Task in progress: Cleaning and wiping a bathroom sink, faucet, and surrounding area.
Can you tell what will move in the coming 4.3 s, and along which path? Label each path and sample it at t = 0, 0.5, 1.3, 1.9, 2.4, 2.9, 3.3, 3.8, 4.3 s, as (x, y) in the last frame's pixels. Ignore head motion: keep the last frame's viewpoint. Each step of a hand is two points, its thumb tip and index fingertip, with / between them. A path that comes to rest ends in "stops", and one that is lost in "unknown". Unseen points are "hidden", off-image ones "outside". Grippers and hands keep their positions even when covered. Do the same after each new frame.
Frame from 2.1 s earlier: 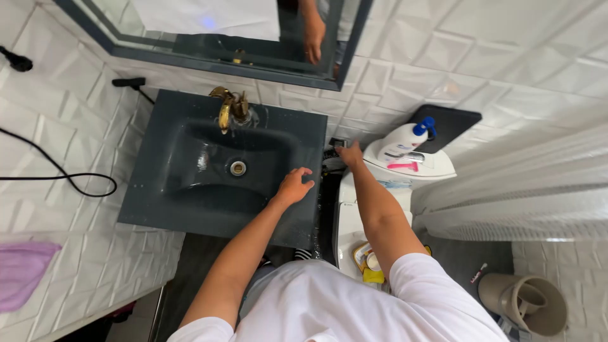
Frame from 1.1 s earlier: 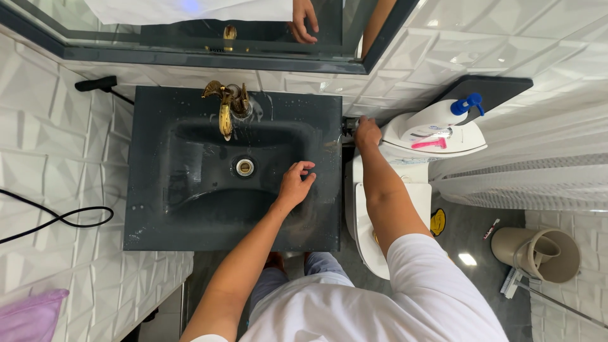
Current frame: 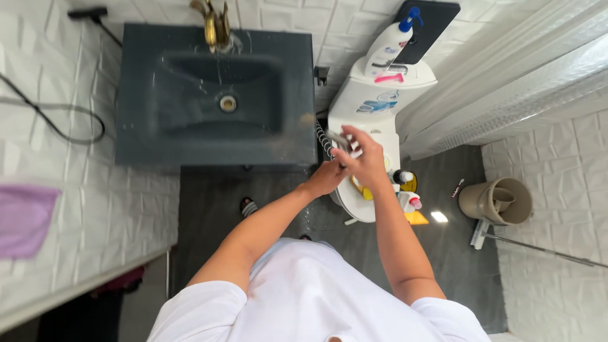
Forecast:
chrome bidet sprayer with coiled hose: (342, 143) (347, 159) (338, 180) (343, 180) (344, 179) (359, 175) (371, 173) (377, 179) (345, 189)
left hand: (350, 175)/(349, 167) (357, 180)/(362, 181) (274, 157)/(299, 157) (269, 154)/(295, 157) (277, 136)/(293, 140) (309, 150)/(303, 142) (304, 160)/(305, 163) (297, 167)/(303, 166) (274, 164)/(283, 162)
right hand: (339, 153)/(344, 135) (357, 151)/(338, 164) (344, 188)/(338, 191) (344, 189)/(338, 193) (349, 190)/(339, 189) (366, 175)/(355, 182) (374, 173)/(365, 180) (384, 177)/(375, 183) (352, 191)/(348, 193)

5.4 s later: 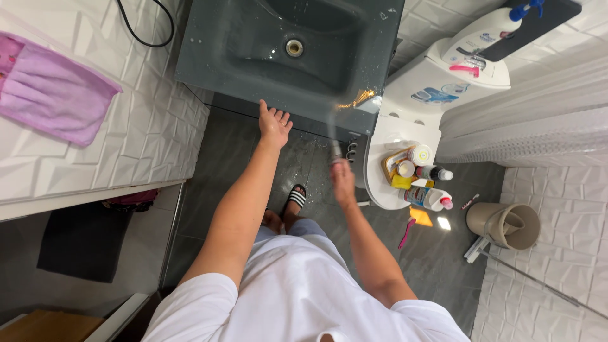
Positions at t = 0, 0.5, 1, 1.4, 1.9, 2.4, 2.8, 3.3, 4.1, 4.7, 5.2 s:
chrome bidet sprayer with coiled hose: (336, 155) (289, 142) (214, 142) (213, 133) (214, 128) (200, 119) (213, 111) (218, 100) (247, 125) (329, 135) (357, 149)
left hand: (260, 101)/(274, 110) (217, 92)/(238, 97) (172, 75)/(199, 86) (161, 74)/(187, 83) (146, 74)/(173, 79) (147, 61)/(172, 69) (175, 51)/(183, 52) (202, 59)/(202, 50) (218, 81)/(215, 60) (257, 99)/(259, 79) (304, 116)/(308, 97)
right hand: (335, 163)/(330, 166) (287, 154)/(288, 152) (215, 147)/(221, 142) (214, 142)/(220, 138) (219, 133)/(224, 130) (197, 129)/(205, 126) (204, 125)/(212, 120) (210, 113)/(218, 107) (246, 130)/(251, 129) (323, 141)/(318, 144) (353, 156)/(344, 157)

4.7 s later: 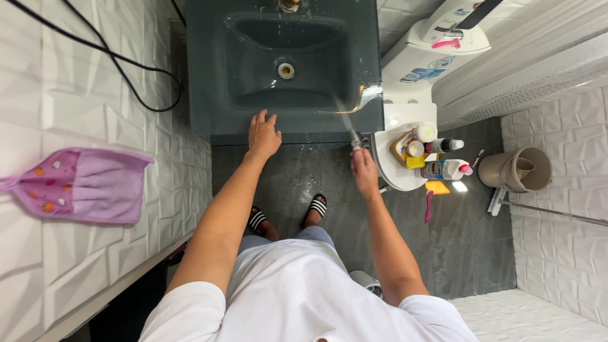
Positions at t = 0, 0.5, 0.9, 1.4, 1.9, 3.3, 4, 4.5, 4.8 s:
chrome bidet sprayer with coiled hose: (356, 144) (386, 149) (349, 159) (304, 170) (277, 163) (378, 156) (431, 97) (421, 96) (406, 101)
left hand: (278, 132)/(273, 114) (323, 133)/(321, 115) (293, 113)/(286, 101) (223, 118)/(216, 110) (206, 97)/(203, 88) (344, 111)/(336, 100) (353, 75)/(342, 71) (342, 70)/(334, 67) (327, 71)/(321, 67)
right hand: (354, 152)/(348, 155) (385, 156)/(375, 159) (356, 160)/(350, 160) (310, 177)/(306, 172) (283, 167)/(283, 159) (383, 160)/(375, 163) (436, 101)/(420, 107) (432, 96)/(418, 101) (411, 106)/(399, 112)

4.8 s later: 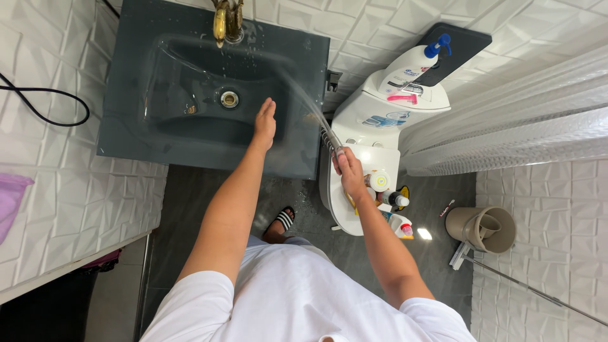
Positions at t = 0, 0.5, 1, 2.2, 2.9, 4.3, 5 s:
chrome bidet sprayer with coiled hose: (338, 149) (262, 187) (294, 159) (361, 79) (355, 93) (312, 83) (312, 83)
dark gray drawer with baskets and hairbrush: hidden hidden hidden hidden hidden (228, 163) (202, 204)
left hand: (273, 103)/(271, 98) (250, 112)/(251, 107) (223, 125)/(229, 110) (262, 122)/(259, 110) (276, 126)/(274, 114) (167, 210)/(157, 203) (131, 207)/(119, 205)
right hand: (341, 156)/(333, 159) (266, 198)/(267, 195) (291, 168)/(293, 166) (345, 78)/(349, 79) (341, 96)/(346, 95) (258, 181)/(259, 158) (235, 232)/(237, 223)

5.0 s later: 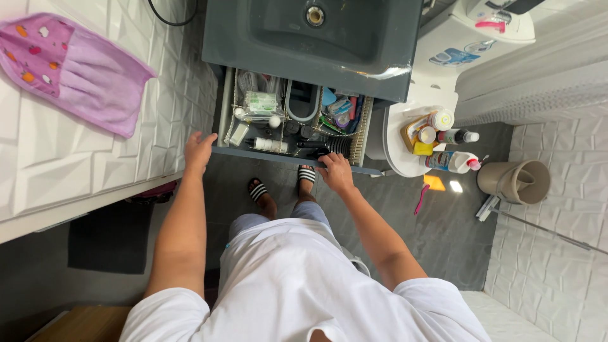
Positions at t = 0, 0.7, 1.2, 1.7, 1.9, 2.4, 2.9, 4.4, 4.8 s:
dark gray drawer with baskets and hairbrush: (293, 135) (288, 137) (284, 131) (289, 116) (291, 115) (306, 112) (306, 112) (305, 103) (310, 108)
dark gray drawer with packets and sponge: hidden hidden hidden hidden hidden hidden hidden (302, 118) (305, 132)
left hand: (213, 134)/(197, 132) (214, 143)/(210, 150) (214, 137)/(209, 141) (221, 113)/(198, 105) (223, 118)/(197, 112) (295, 125)/(294, 121) (346, 105)/(346, 101) (298, 113)/(294, 100) (299, 108)/(296, 95)
right hand: (318, 168)/(321, 160) (325, 170)/(326, 163) (326, 166)/(326, 158) (334, 138)/(332, 129) (342, 144)/(341, 134) (387, 125)/(392, 122) (415, 73)/(419, 69) (313, 134)/(313, 113) (320, 144)/(313, 136)

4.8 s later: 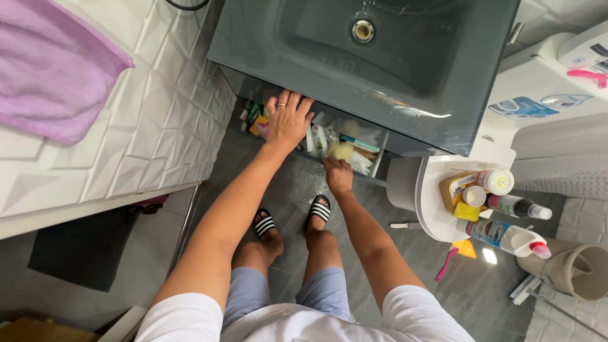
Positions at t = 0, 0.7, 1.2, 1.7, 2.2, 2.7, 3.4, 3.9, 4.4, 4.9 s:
chrome bidet sprayer with coiled hose: (515, 34) (515, 34) (515, 34) (515, 34) (515, 34) (509, 33) (575, 105) (537, 134) (558, 152) (580, 153)
dark gray drawer with baskets and hairbrush: (328, 113) (312, 133) (312, 136) (324, 127) (317, 145) stops
dark gray drawer with packets and sponge: (313, 145) (302, 174) (301, 178) (326, 189) stops
left hand: (311, 112)/(311, 92) (290, 149)/(289, 137) (283, 163)/(282, 152) (330, 166)/(327, 140) (484, 96)/(489, 74) (496, 46)/(497, 26) (534, 133)/(542, 121) (453, 156)/(449, 141) (469, 76)/(459, 58) (500, 124)/(497, 103)
right hand: (331, 164)/(324, 153) (311, 191)/(305, 183) (313, 195)/(306, 185) (365, 198)/(362, 191) (562, 49)/(572, 39) (487, 37)/(498, 33) (585, 101)/(598, 88) (539, 140)/(511, 141) (533, 172)/(529, 159) (573, 145)/(557, 139)

